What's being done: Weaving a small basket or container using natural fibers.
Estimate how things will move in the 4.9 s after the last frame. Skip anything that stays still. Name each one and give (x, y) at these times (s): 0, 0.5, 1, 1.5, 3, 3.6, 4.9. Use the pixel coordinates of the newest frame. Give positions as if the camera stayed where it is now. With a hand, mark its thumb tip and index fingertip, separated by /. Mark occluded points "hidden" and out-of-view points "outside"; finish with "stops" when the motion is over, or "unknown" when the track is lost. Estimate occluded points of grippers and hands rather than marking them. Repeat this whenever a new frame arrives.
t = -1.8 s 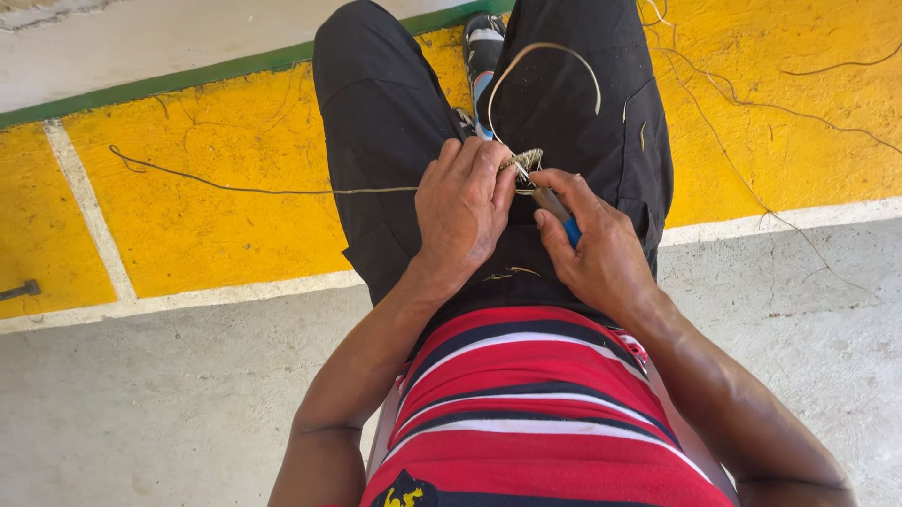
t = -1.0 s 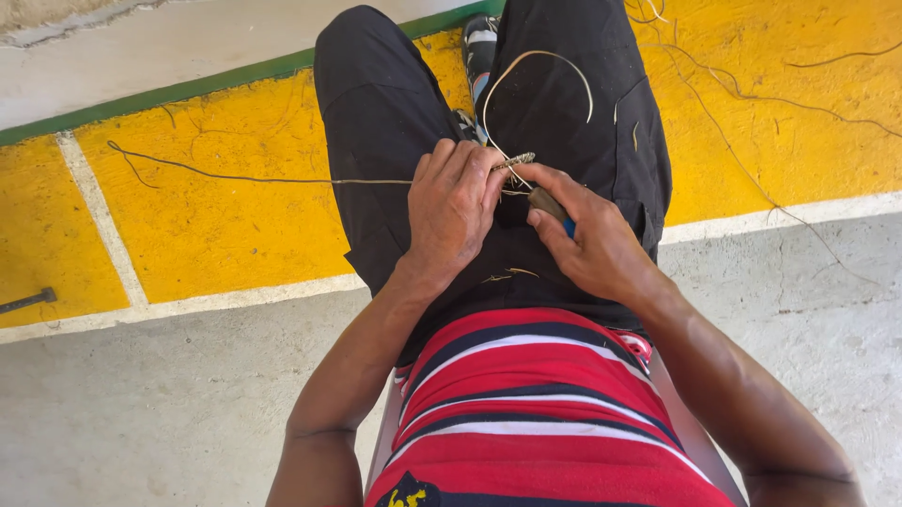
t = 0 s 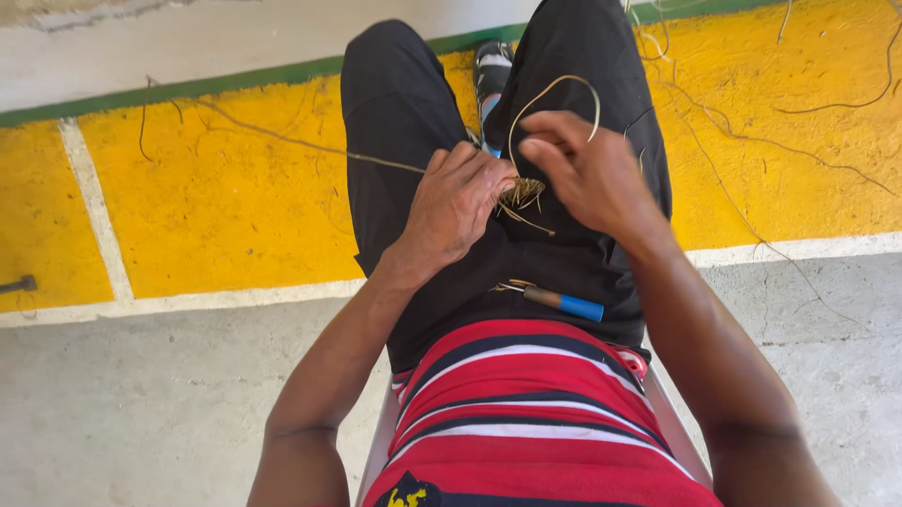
pale fiber weaving strip: (561, 79) (583, 123) (559, 118) (565, 114) (527, 134) (506, 79) (557, 102)
left hand: (512, 184)/(513, 173) (512, 176)/(515, 169) (507, 169)/(520, 160) (512, 166)/(525, 153) (504, 176)/(524, 164) (508, 166)/(518, 152) (510, 150)/(524, 131)
right hand: (531, 143)/(531, 127) (592, 112)/(594, 112) (541, 193)/(555, 175) (540, 179)/(553, 172) (538, 129)/(527, 118) outside (538, 162)/(540, 155)

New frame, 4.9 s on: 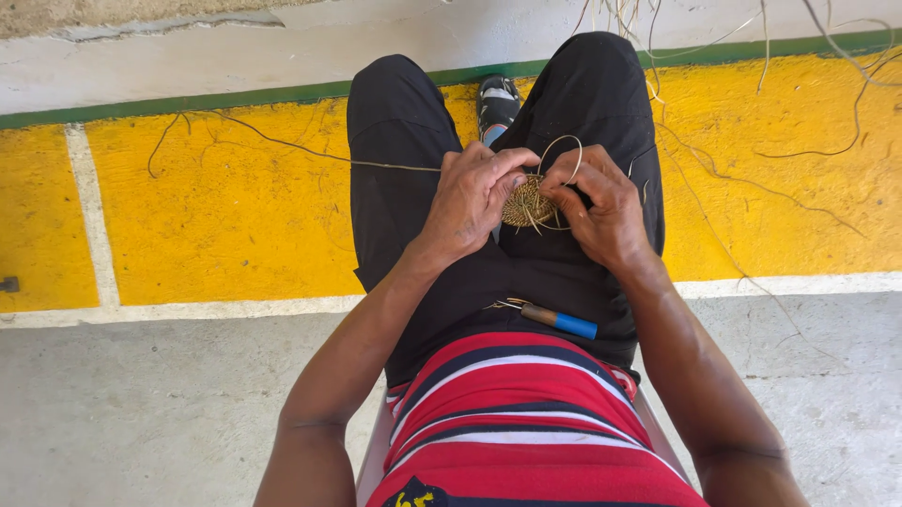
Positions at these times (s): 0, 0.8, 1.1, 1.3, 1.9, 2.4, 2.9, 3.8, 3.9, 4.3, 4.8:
small woven fiber basket: (526, 201) (532, 188) (533, 187) (528, 186) (531, 190) (539, 187) (541, 180) (539, 180) (537, 181) (535, 181) (544, 180)
pale fiber weaving strip: (568, 137) (576, 224) (582, 177) (564, 151) (571, 203) (581, 198) (577, 120) (562, 108) (570, 93) (565, 105) (557, 127)
left hand: (522, 176)/(536, 160) (527, 183)/(518, 170) (525, 175)/(521, 170) (525, 168)/(517, 161) (525, 184)/(517, 176) (532, 177)/(534, 167) (533, 161)/(533, 160) (533, 157)/(526, 159) (532, 156)/(526, 158) (530, 156)/(525, 156) (545, 171)/(534, 165)
right hand: (547, 189)/(550, 182) (542, 176)/(534, 166) (561, 141)/(559, 137) (554, 169)/(555, 160) (553, 180)/(560, 176) (557, 141)/(556, 145) (649, 72)/(644, 69) (562, 161)/(565, 159) (557, 163)/(558, 158) (550, 166)/(553, 159) (560, 117)/(556, 120)

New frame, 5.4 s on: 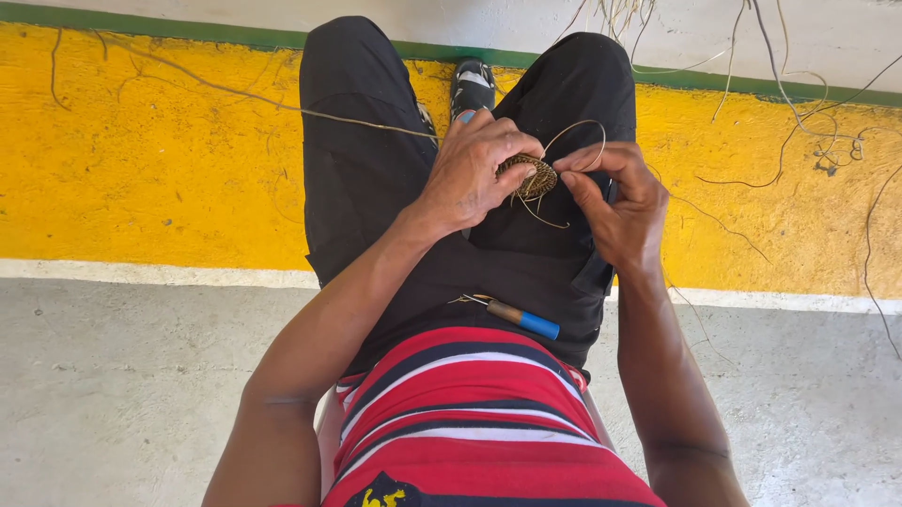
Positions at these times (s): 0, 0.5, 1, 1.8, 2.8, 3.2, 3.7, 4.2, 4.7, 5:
small woven fiber basket: (530, 177) (528, 178) (526, 179) (525, 179) (534, 196) (538, 193) (534, 193) (538, 193) (527, 180) (523, 185)
pale fiber weaving strip: (586, 121) (575, 128) (573, 139) (578, 133) (550, 238) (568, 237) (570, 185) (563, 124) (574, 118) (566, 129)
left hand: (533, 172)/(537, 153) (533, 173)/(539, 154) (532, 171)/(537, 151) (529, 176)/(540, 152) (534, 188)/(536, 175) (532, 186)/(534, 177) (528, 175)/(530, 169) (530, 182)/(533, 177) (521, 164)/(533, 157) (521, 168)/(533, 155)
right hand: (562, 178)/(575, 167) (548, 175)/(553, 169) (541, 179)/(550, 167) (534, 174)/(551, 169) (554, 190)/(553, 177) (554, 182)/(545, 173) (564, 128)/(558, 126) (603, 44)/(607, 50) (598, 192)/(603, 169) (549, 181)/(557, 170)

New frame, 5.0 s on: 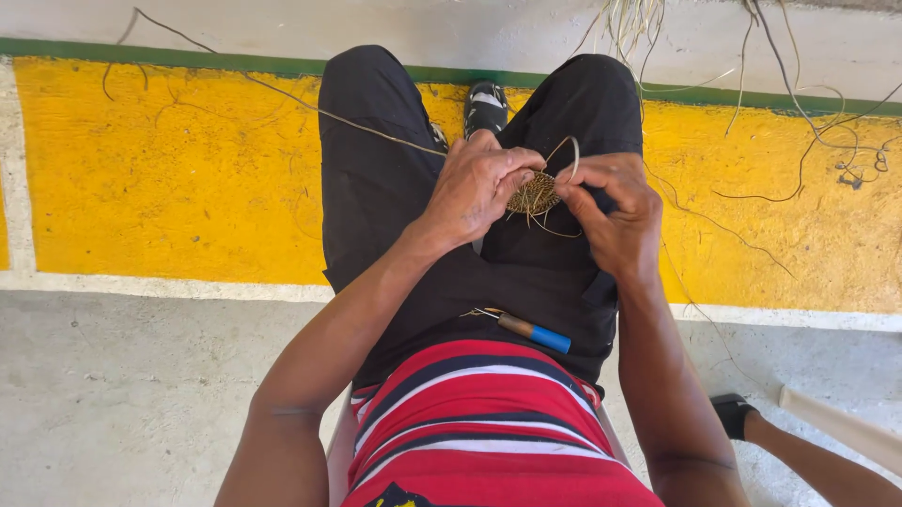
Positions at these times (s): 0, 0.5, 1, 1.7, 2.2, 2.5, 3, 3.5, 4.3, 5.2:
pale fiber weaving strip: (572, 138) (575, 142) (569, 154) (549, 231) (547, 185) (546, 150) (560, 142) (562, 152) (557, 159) (559, 159)
left hand: (531, 177)/(542, 165) (526, 172)/(544, 159) (529, 180)/(545, 160) (529, 196)/(526, 180) (522, 187)/(527, 178) (525, 188)/(528, 180) (521, 178)/(534, 166) (520, 181)/(534, 163) stops
right hand: (557, 189)/(565, 178) (553, 185)/(562, 179) (550, 184)/(555, 177) (543, 189)/(535, 183) (544, 169)/(537, 158) (559, 98)/(553, 106) (584, 176)/(581, 155) (551, 191)/(563, 178) (541, 196)/(547, 187) (543, 200)/(549, 189)

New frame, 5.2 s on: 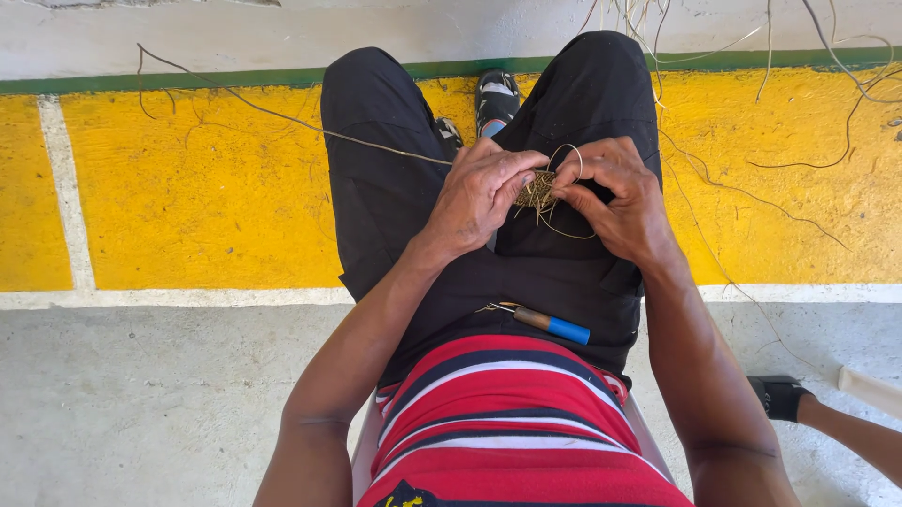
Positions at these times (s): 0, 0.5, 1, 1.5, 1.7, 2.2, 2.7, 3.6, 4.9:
blue-handled knife: (547, 324) (547, 324) (547, 324) (547, 324) (547, 324) (547, 324) (558, 280) (569, 220) (579, 224)
pale fiber weaving strip: (569, 145) (562, 161) (557, 218) (554, 171) (544, 145) (542, 114) (543, 113) (540, 126) (547, 124)
left hand: (531, 178)/(543, 156) (532, 183)/(544, 157) (536, 195)/(532, 181) (532, 188)/(537, 177) (532, 189)/(535, 180) (535, 187)/(528, 171) (541, 186)/(527, 174) (545, 191)/(532, 186) (545, 198)/(547, 187)
right hand: (557, 189)/(562, 178) (553, 186)/(557, 176) (552, 184)/(547, 179) (549, 159)/(544, 156) (550, 106)/(548, 115) (580, 226)/(589, 213) (569, 321)/(567, 290) (572, 223)/(560, 194) (562, 225)/(580, 186)

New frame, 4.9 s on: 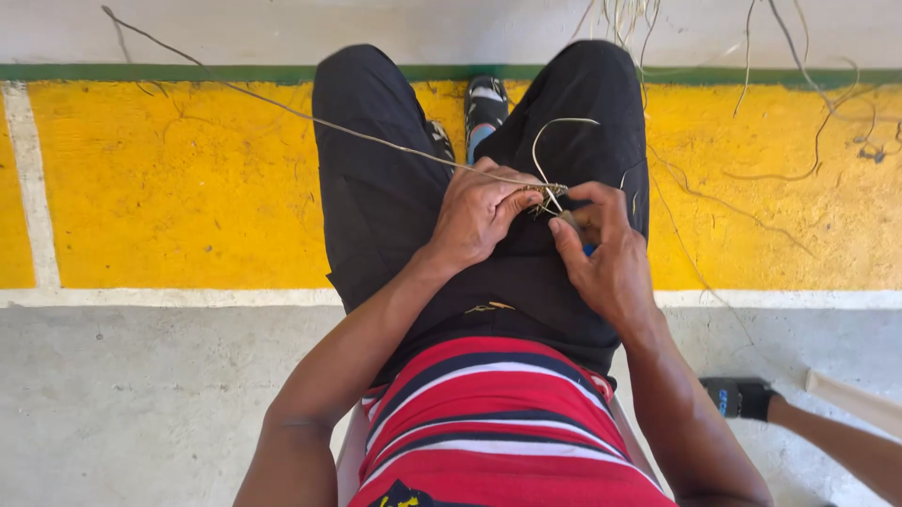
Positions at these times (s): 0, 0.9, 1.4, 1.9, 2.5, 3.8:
pale fiber weaving strip: (544, 125) (545, 119) (547, 124) (556, 132) (567, 122) (576, 133)
right hand: (555, 226)/(573, 188) (559, 216)/(553, 191) stops

